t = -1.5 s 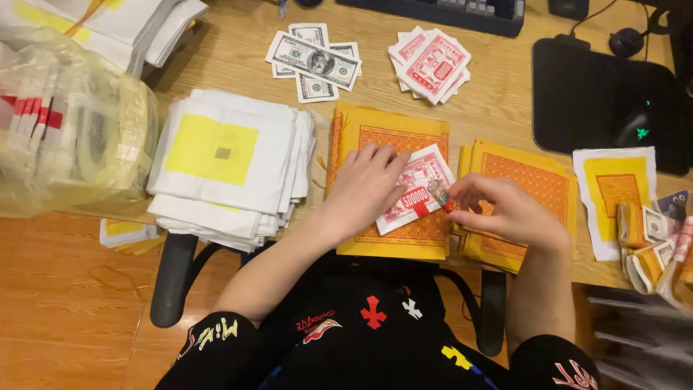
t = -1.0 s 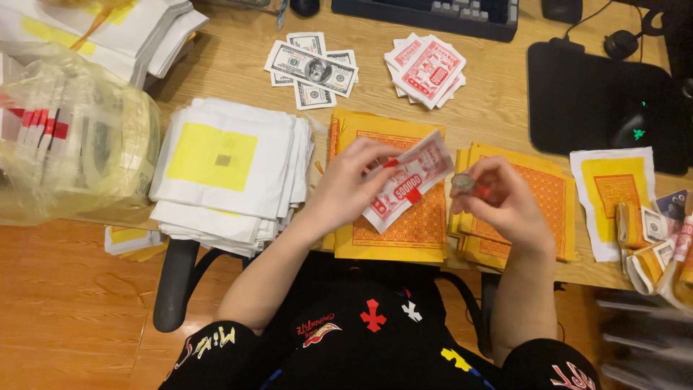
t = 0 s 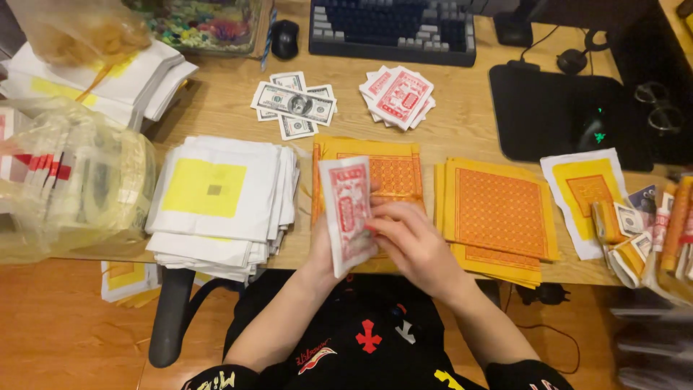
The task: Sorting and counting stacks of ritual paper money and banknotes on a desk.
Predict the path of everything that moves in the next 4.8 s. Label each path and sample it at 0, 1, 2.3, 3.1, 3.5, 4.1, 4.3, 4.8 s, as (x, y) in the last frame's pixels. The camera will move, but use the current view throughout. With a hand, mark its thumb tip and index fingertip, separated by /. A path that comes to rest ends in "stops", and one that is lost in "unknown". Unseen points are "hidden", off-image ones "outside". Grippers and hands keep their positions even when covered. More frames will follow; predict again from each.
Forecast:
red lighter: (435, 175) (381, 203) (357, 208) (362, 193) (333, 195) (360, 203) (369, 196) (339, 245)
red paper money bundle with red band: (349, 214) (363, 223) (342, 213) (343, 217) (337, 215) (342, 218) (343, 223) (346, 225)
left hand: (352, 194)/(380, 187) (367, 190)/(379, 166) (306, 172)/(363, 153) (320, 175)/(365, 159) (310, 175)/(357, 155) (320, 177)/(368, 161) (323, 175)/(369, 162) (324, 184)/(372, 163)
right hand: (372, 234)/(365, 219) (366, 218)/(371, 189) (353, 224)/(352, 205) (376, 185)/(361, 156) (339, 216)/(331, 188) (370, 221)/(357, 190) (377, 208)/(366, 180) (357, 238)/(340, 230)

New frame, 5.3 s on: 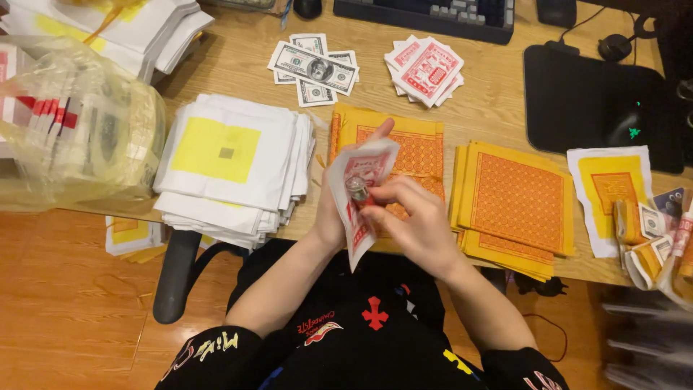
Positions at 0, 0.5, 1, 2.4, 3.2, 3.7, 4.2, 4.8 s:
red lighter: (361, 194) (351, 185) (348, 203) (367, 226) (366, 224) (362, 207) (347, 205) (350, 206)
red paper money bundle with red band: (361, 197) (362, 197) (350, 186) (365, 196) (364, 189) (348, 189) (351, 190) (347, 180)
left hand: (349, 154)/(381, 146) (339, 151)/(379, 150) (307, 156)/(341, 100) (297, 172)/(338, 114) (304, 158)/(363, 121) (296, 145)/(363, 121) (301, 177)/(342, 113) (304, 137)/(368, 117)
right hand: (362, 210)/(367, 192) (363, 200)/(358, 175) (359, 199)/(350, 187) (380, 223)/(368, 215) (375, 221)/(369, 210) (358, 218)/(354, 198) (354, 212)/(357, 200) (363, 193)/(358, 188)

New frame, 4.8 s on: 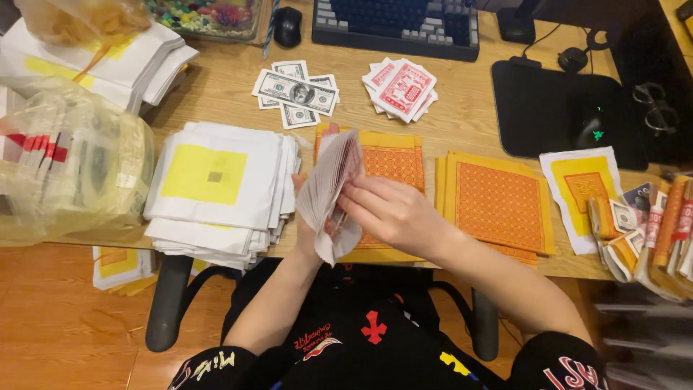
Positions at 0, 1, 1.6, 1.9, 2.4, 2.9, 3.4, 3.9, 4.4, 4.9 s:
red lighter: (337, 219) (323, 200) (321, 219) (339, 208) (338, 210) (336, 213) (340, 213) (356, 226) (349, 195) (366, 165)
red paper money bundle with red band: (332, 195) (331, 194) (321, 197) (338, 197) (337, 197) (336, 194) (337, 199) (342, 196) (345, 182) (372, 170)
left hand: (289, 157)/(349, 135) (276, 180)/(335, 155) (260, 188)/(306, 129) (286, 182)/(330, 145) (308, 169)/(357, 168) (306, 171)/(341, 142) (323, 156)/(351, 137) (304, 175)/(327, 163) (328, 165)/(351, 149) (357, 195)/(344, 157)
right hand: (348, 205)/(343, 201) (326, 216)/(331, 201) (328, 219)/(328, 212) (349, 219)/(344, 200) (348, 219)/(340, 214) (347, 217)/(341, 204) (345, 224)/(344, 210) (361, 222)/(359, 215) (348, 206)/(355, 183) (363, 169)/(369, 153)

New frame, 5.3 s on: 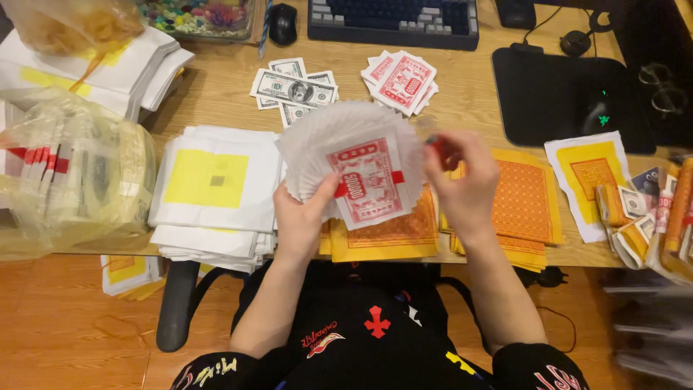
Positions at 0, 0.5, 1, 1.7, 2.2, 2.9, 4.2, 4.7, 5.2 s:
red paper money bundle with red band: (363, 179) (362, 178) (388, 196) (390, 203) (384, 200) (389, 197) (387, 197) (392, 196) (386, 219)
left hand: (339, 182)/(319, 159) (337, 180)/(316, 159) (365, 199)/(354, 186) (362, 199)/(355, 195) (359, 187)/(323, 143) (366, 172)/(361, 157) (359, 166)/(360, 149) (380, 186)/(378, 175) (368, 216)/(376, 211)
right hand: (424, 145)/(431, 134) (430, 170)/(430, 160) (440, 178)/(442, 136) (401, 167)/(400, 150) (390, 174)/(393, 152) (406, 178)/(418, 127) (408, 171)/(419, 127) (404, 172)/(415, 128) (428, 157)/(426, 154)

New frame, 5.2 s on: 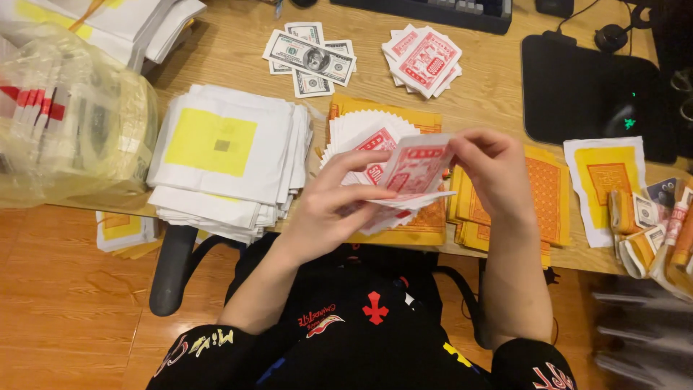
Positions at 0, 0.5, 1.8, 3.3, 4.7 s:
red paper money bundle with red band: (403, 204) (292, 152) (408, 169) (407, 167) (411, 158)
left hand: (383, 198)/(394, 194) (265, 132)/(263, 123) (382, 135)/(387, 132) (371, 129)/(360, 101) (387, 162)/(397, 145)
right hand: (449, 143)/(447, 139) (425, 128)/(424, 121) (414, 159)/(418, 151) (413, 164)/(419, 156) (415, 154)/(415, 138)

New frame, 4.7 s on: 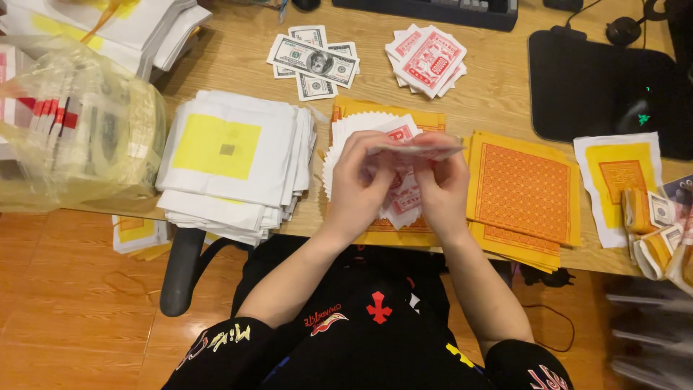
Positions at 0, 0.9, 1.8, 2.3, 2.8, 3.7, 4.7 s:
red paper money bundle with red band: (412, 157) (444, 51) (430, 57) stops
single red paper money note: (406, 195) (406, 195) (376, 167) (378, 152) (352, 156) (353, 156) (348, 159)
left hand: (388, 161)/(397, 144) (346, 142)/(349, 132) (327, 159)/(339, 151) (328, 162)/(353, 156) (338, 178)/(373, 146) (327, 169)/(348, 160) (325, 168)/(348, 158)
right hand: (417, 154)/(417, 137) (458, 70)/(456, 80) (379, 178)/(372, 168) (375, 185)/(370, 169) (360, 171)/(379, 173) (374, 165)/(390, 174) (375, 167)/(394, 178)

